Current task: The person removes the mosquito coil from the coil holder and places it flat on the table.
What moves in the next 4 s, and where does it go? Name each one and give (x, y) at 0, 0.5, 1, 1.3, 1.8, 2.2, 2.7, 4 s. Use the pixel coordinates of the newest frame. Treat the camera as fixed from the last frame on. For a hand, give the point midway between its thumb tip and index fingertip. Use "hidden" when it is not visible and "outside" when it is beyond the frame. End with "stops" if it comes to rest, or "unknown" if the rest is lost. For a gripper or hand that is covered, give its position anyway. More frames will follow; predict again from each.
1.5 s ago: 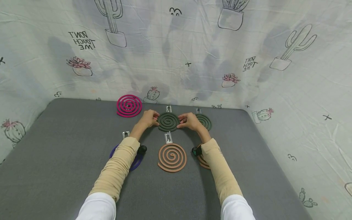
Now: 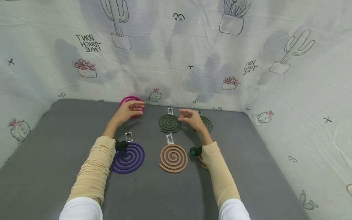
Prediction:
left hand: (141, 108) (116, 108) (114, 109) (116, 109) (117, 109) (117, 108) (115, 110) (114, 114)
right hand: (177, 115) (155, 107) (140, 108) (138, 109) (138, 109) (137, 107) (135, 108) (135, 112)

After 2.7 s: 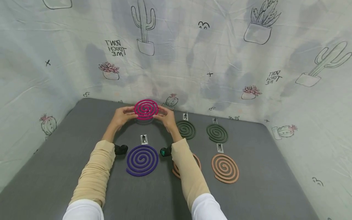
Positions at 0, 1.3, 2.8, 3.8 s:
pink mosquito coil: (146, 109) (147, 114) (147, 122) hidden
left hand: (133, 111) (133, 115) (133, 121) unknown
right hand: (153, 111) (152, 115) (152, 124) unknown

